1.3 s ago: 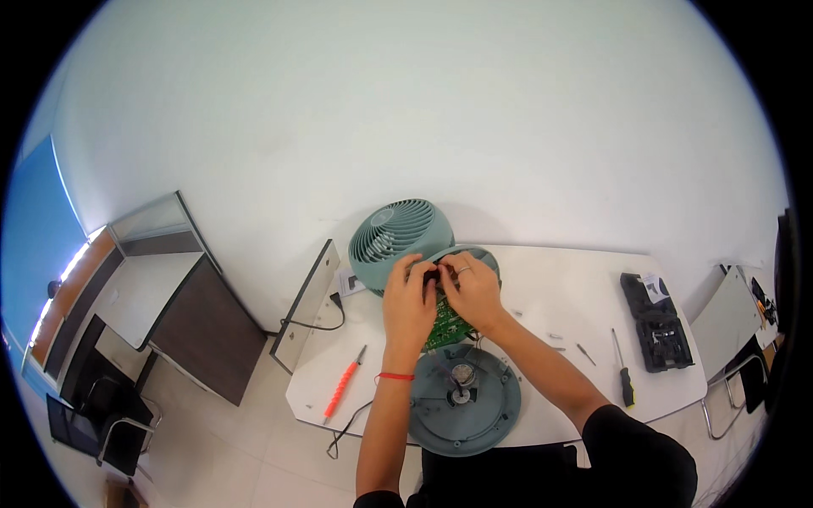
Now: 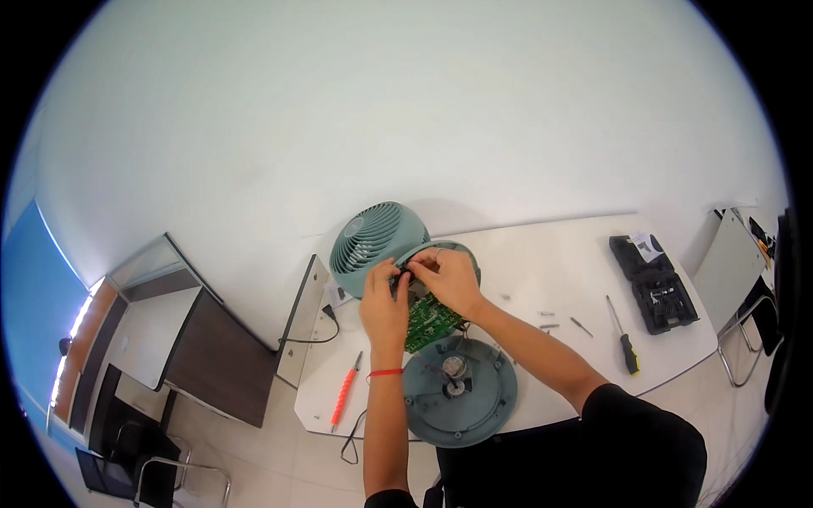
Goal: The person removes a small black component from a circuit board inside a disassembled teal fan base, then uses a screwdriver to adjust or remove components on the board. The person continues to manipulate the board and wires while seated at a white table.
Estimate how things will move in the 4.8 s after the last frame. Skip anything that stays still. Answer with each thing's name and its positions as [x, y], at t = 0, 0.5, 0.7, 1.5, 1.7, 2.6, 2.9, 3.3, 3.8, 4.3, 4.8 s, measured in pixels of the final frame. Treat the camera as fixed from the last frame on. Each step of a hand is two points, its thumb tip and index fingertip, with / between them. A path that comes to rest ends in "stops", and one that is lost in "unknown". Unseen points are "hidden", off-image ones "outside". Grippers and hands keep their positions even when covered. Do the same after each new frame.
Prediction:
small black component: [404, 276] [403, 275] [403, 275] [400, 278] [398, 278] [404, 273] [408, 268] [412, 263] [414, 261] [415, 260] [409, 266]
left hand: [403, 275]/[397, 271] [404, 281]/[395, 269] [403, 283]/[388, 268] [400, 287]/[385, 274] [397, 289]/[381, 281] [404, 278]/[387, 276] [408, 274]/[392, 270] [412, 272]/[402, 254] [414, 270]/[405, 252] [415, 271]/[405, 253] [408, 271]/[397, 252]
right hand: [413, 265]/[415, 262] [412, 267]/[415, 263] [412, 267]/[416, 264] [409, 270]/[411, 265] [406, 269]/[407, 266] [412, 264]/[413, 261] [418, 261]/[419, 256] [419, 260]/[421, 254] [423, 258]/[426, 256] [421, 258]/[428, 256] [476, 250]/[483, 237]

